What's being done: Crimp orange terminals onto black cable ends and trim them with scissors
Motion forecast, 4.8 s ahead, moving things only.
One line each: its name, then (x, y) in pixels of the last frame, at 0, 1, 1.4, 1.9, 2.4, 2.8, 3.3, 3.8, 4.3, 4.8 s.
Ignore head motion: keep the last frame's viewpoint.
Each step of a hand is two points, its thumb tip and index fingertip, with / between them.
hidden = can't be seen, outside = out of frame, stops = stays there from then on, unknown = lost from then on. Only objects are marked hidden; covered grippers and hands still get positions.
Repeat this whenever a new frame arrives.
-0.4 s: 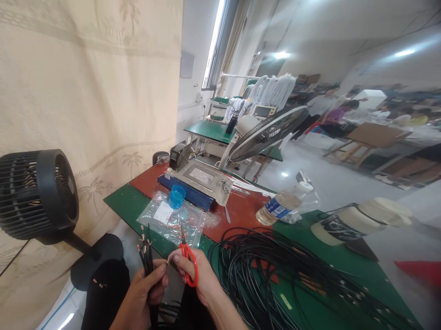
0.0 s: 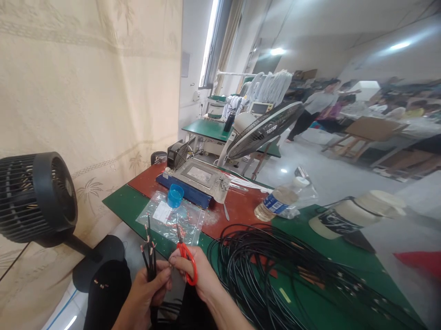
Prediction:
red-handled scissors: (185, 258) (199, 277) (195, 254) (188, 259) (186, 259) (184, 263) (181, 269) (183, 265) (185, 263) (185, 262)
handful of black cables: (151, 269) (160, 250) (162, 252) (161, 258) stops
left hand: (170, 267)/(172, 275) (182, 249)/(179, 253) (178, 252)/(180, 251) (174, 256)/(175, 264) (171, 253)/(170, 270) (169, 258)/(171, 273) (169, 254)/(171, 263) (169, 253)/(172, 258) stops
right hand: (169, 258)/(171, 263) (185, 273)/(206, 280) (185, 244)/(186, 261) (176, 247)/(178, 267) (176, 245)/(177, 270) (171, 252)/(173, 265) (164, 265)/(183, 275) (167, 259)/(175, 272) (176, 251)/(175, 268) (175, 252)/(174, 266)

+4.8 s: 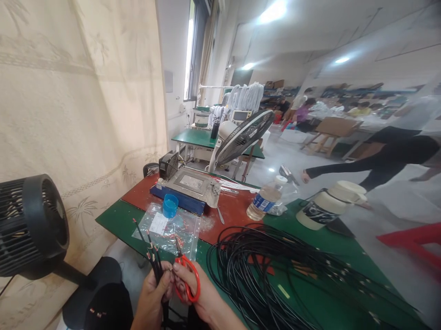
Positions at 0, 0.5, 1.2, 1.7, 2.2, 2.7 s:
red-handled scissors: (185, 272) (185, 273) (184, 272) (187, 274) (168, 290) (178, 261)
handful of black cables: (158, 271) (160, 272) (160, 272) (155, 272) (151, 277) (154, 274)
left hand: (169, 268)/(171, 270) (172, 270)/(175, 279) (172, 271)/(173, 287) (166, 265)/(169, 268) (161, 264)/(161, 264) (167, 268)/(170, 280)
right hand: (175, 263)/(175, 278) (175, 257)/(175, 282) (172, 262)/(176, 283) (171, 268)/(174, 279) (168, 288)/(162, 288) (165, 258)/(167, 266)

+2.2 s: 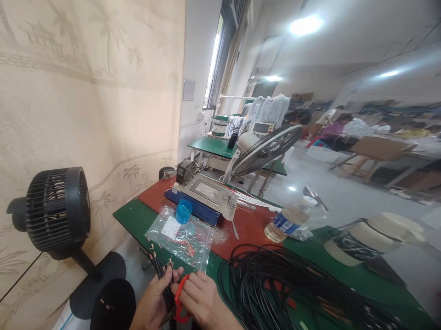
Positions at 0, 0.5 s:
red-handled scissors: (180, 295) (192, 268)
left hand: (174, 267)/(174, 267) (180, 272)/(183, 286)
right hand: (180, 294)/(174, 292) (180, 262)/(180, 270)

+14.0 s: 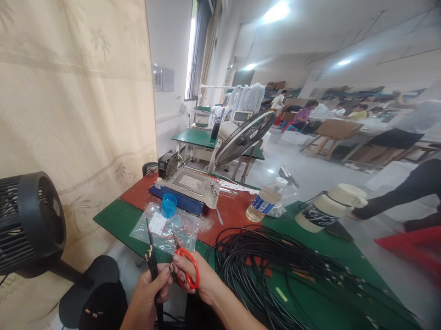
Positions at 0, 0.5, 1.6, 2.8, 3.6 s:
red-handled scissors: (185, 263) (181, 269) (183, 270) (182, 271) (164, 297)
handful of black cables: (154, 270) (154, 272) (153, 273) (152, 273) (146, 281)
left hand: (168, 264)/(170, 282) (168, 267)/(171, 279) (168, 266)/(169, 281) (167, 267)/(170, 275) (159, 266)/(159, 266)
right hand: (173, 255)/(176, 272) (169, 257)/(172, 274) (170, 259)/(173, 279) (171, 260)/(172, 278) (164, 295)/(156, 292)

